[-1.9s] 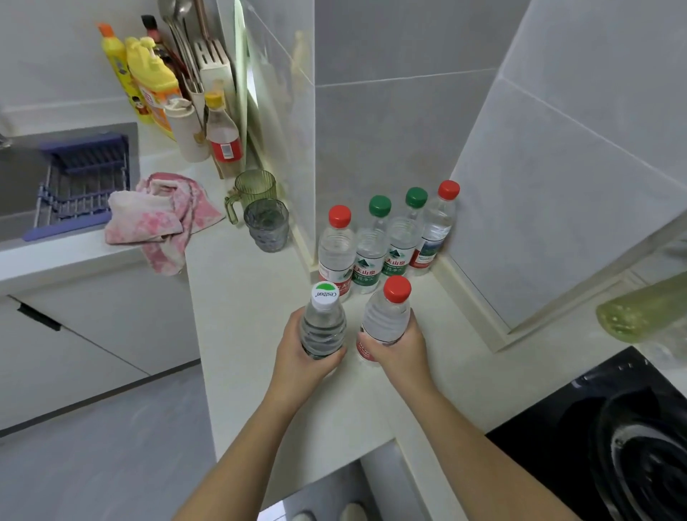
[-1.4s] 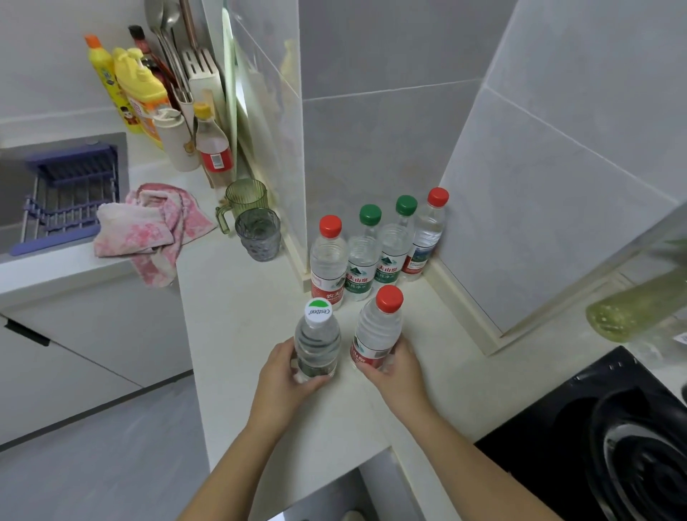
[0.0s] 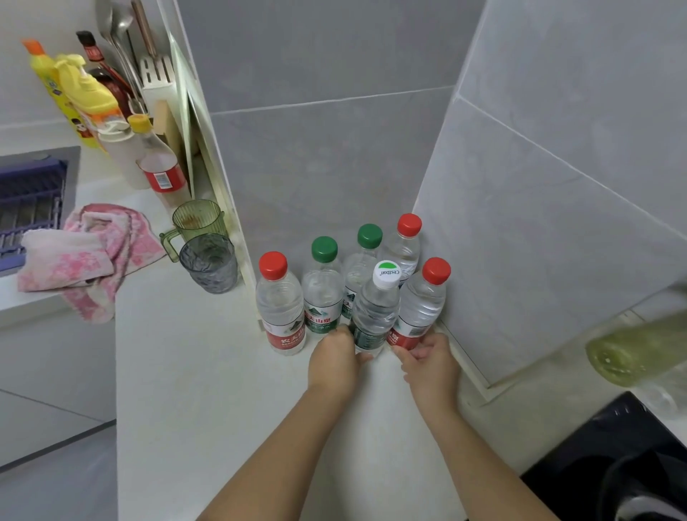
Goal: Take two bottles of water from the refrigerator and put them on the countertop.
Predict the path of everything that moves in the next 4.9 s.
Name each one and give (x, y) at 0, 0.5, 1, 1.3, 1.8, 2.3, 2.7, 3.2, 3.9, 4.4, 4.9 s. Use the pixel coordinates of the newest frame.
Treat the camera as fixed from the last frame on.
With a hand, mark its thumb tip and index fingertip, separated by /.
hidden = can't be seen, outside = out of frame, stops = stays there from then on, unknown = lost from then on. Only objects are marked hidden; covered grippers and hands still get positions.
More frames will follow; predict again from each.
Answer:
water bottle with white-green cap and dark green label: (375, 309) (384, 308) (387, 301) (387, 301) (387, 301) (387, 301) hidden hidden hidden hidden hidden
left hand: (368, 351)/(347, 338) (378, 346)/(353, 332) (369, 358)/(349, 329) (325, 402)/(306, 354) outside/(77, 517) unknown
right hand: (392, 349)/(417, 349) (399, 346)/(420, 347) (400, 352)/(419, 344) (379, 395)/(394, 366) outside/(226, 436) outside unknown

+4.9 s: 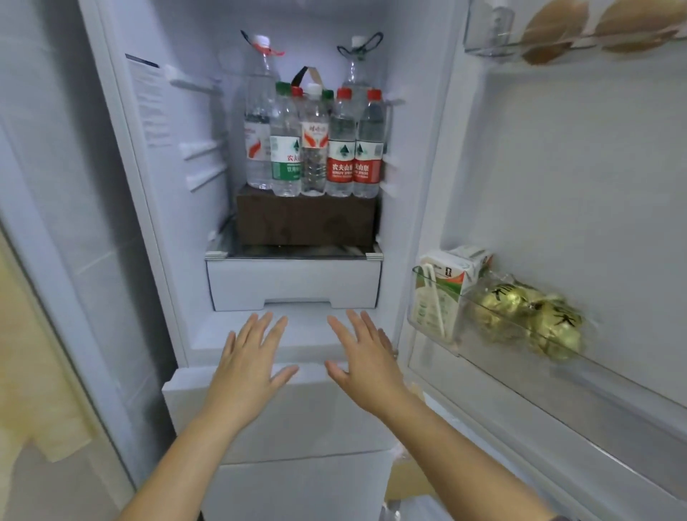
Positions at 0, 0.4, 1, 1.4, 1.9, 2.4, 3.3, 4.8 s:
green-capped water bottle with green label: (286, 142) (286, 142) (286, 142) (281, 141) (264, 143) (264, 140) (263, 142) (273, 280)
white-capped water bottle with red-white label: (313, 142) (313, 142) (313, 142) (313, 142) (313, 142) (314, 147) (307, 144) (317, 281)
left hand: (297, 359)/(280, 311) (276, 272)/(261, 238) (293, 184)/(271, 160) (292, 174)/(271, 162) (275, 179)/(252, 166) (274, 177)/(253, 166) (274, 166)/(252, 153) (286, 306)/(269, 289)
right hand: (329, 357)/(333, 313) (300, 271)/(308, 238) (326, 221)/(329, 192) (329, 219)/(330, 190) (313, 167)/(321, 150) (297, 117)/(324, 95) (286, 126)/(302, 98) (299, 270)/(320, 245)

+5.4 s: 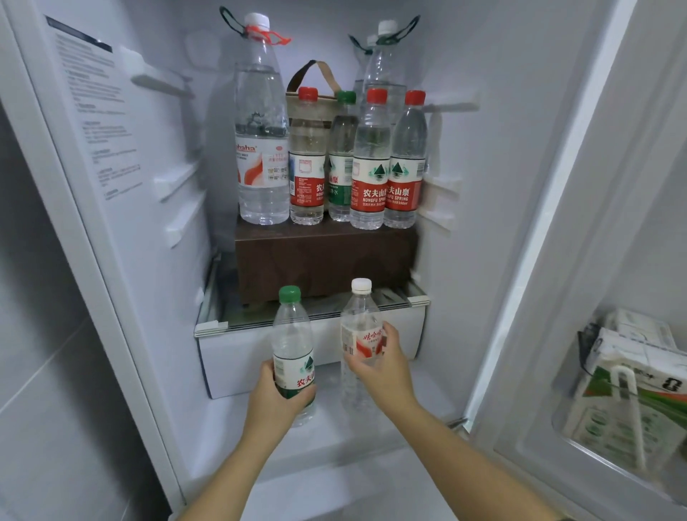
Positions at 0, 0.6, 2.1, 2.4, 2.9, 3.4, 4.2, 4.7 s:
green-capped water bottle with green label: (293, 354) (293, 359) (332, 378) (419, 430) outside hidden hidden hidden
white-capped water bottle with red-white label: (361, 343) (363, 347) (443, 400) (538, 491) outside hidden hidden hidden
left hand: (315, 390)/(289, 365) (313, 387)/(294, 359) (359, 421)/(340, 385) (460, 506)/(431, 445) outside unknown
right hand: (342, 354)/(369, 321) (345, 378)/(353, 345) (402, 428)/(417, 400) outside/(506, 481) outside unknown

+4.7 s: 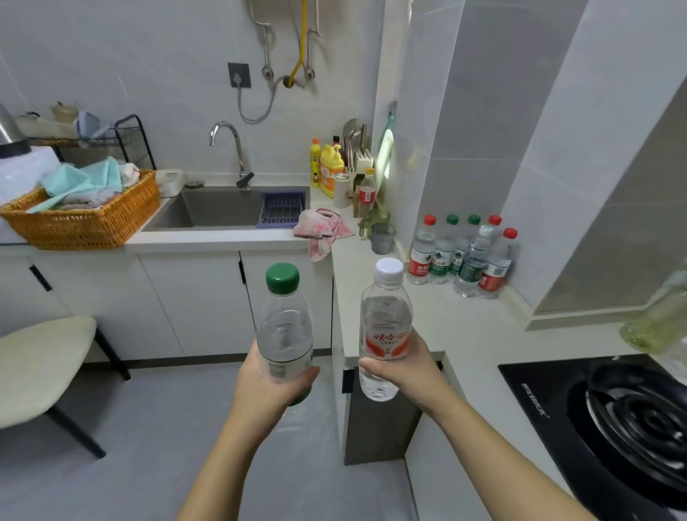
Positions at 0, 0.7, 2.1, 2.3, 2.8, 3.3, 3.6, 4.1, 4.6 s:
green-capped water bottle with green label: (286, 333) (367, 269) (388, 274) (388, 275) (414, 273) (431, 265) stops
white-capped water bottle with red-white label: (385, 328) (434, 285) (434, 283) (432, 276) (447, 266) (456, 263) stops
left hand: (319, 373)/(294, 348) (381, 296)/(371, 283) (393, 288)/(384, 268) (393, 292)/(390, 272) (418, 288)/(413, 274) (436, 280)/(426, 264) (439, 278)/(423, 263) (439, 281)/(421, 255) (438, 283)/(419, 249)
right hand: (361, 364)/(373, 327) (415, 299)/(427, 279) (427, 278)/(434, 258) (428, 258)/(433, 248) (446, 240)/(454, 236) (453, 236)/(461, 231) (454, 237)/(461, 231) (457, 241)/(460, 227) (472, 252)/(468, 226)

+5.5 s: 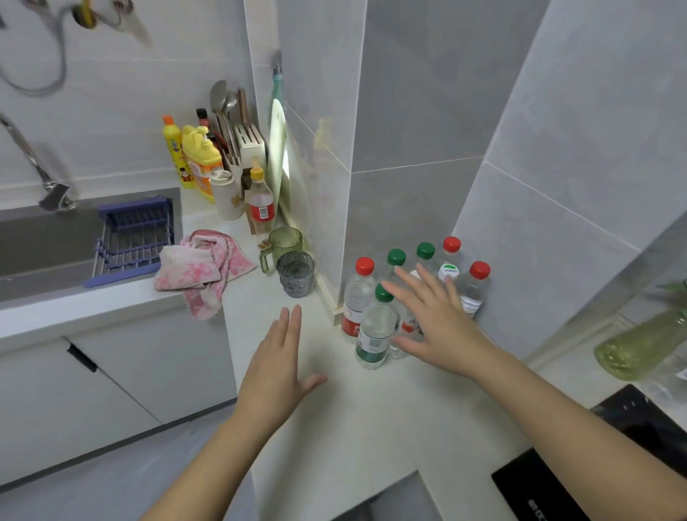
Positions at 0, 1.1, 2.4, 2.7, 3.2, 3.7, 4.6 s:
left hand: (328, 373)/(295, 304) outside unknown
right hand: (389, 333)/(384, 278) outside unknown

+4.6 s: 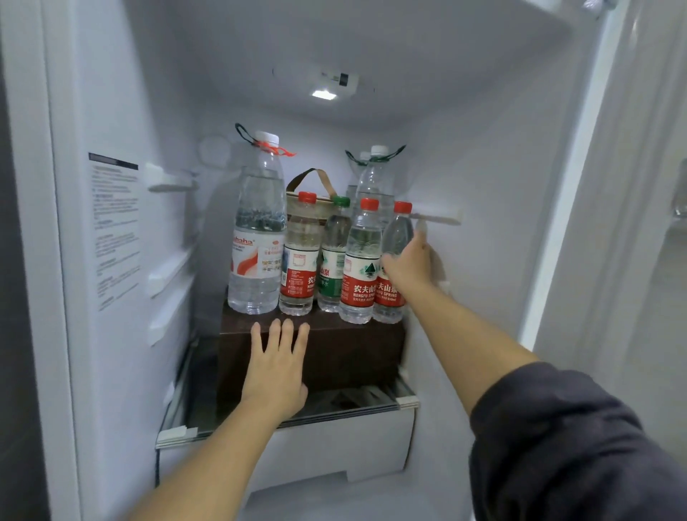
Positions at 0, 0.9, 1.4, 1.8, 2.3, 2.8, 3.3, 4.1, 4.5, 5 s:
red-capped water bottle with red label: (362, 262) (362, 262) (361, 261) (356, 260) (329, 291) (294, 463) (270, 483) (271, 493) (272, 502) (270, 506)
red-capped water bottle with red label: (394, 263) (402, 270) (402, 272) (401, 269) (388, 289) (361, 446) (358, 461) (365, 471) (371, 473) (373, 472)
left hand: (308, 375)/(304, 316) (336, 322)/(316, 294) (374, 293)/(341, 276) (368, 295)/(338, 275) (347, 338)/(314, 307) (316, 520)/(281, 479) outside/(259, 502) (298, 513)/(270, 465) outside/(272, 481) outside/(270, 492)
right hand: (380, 257)/(415, 224) (393, 265)/(420, 248) (393, 267)/(419, 248) (392, 264)/(419, 246) (379, 271)/(402, 264) (347, 456)/(369, 414) (345, 473)/(367, 430) (341, 520)/(356, 463) (347, 520)/(361, 461) (342, 514)/(360, 465)

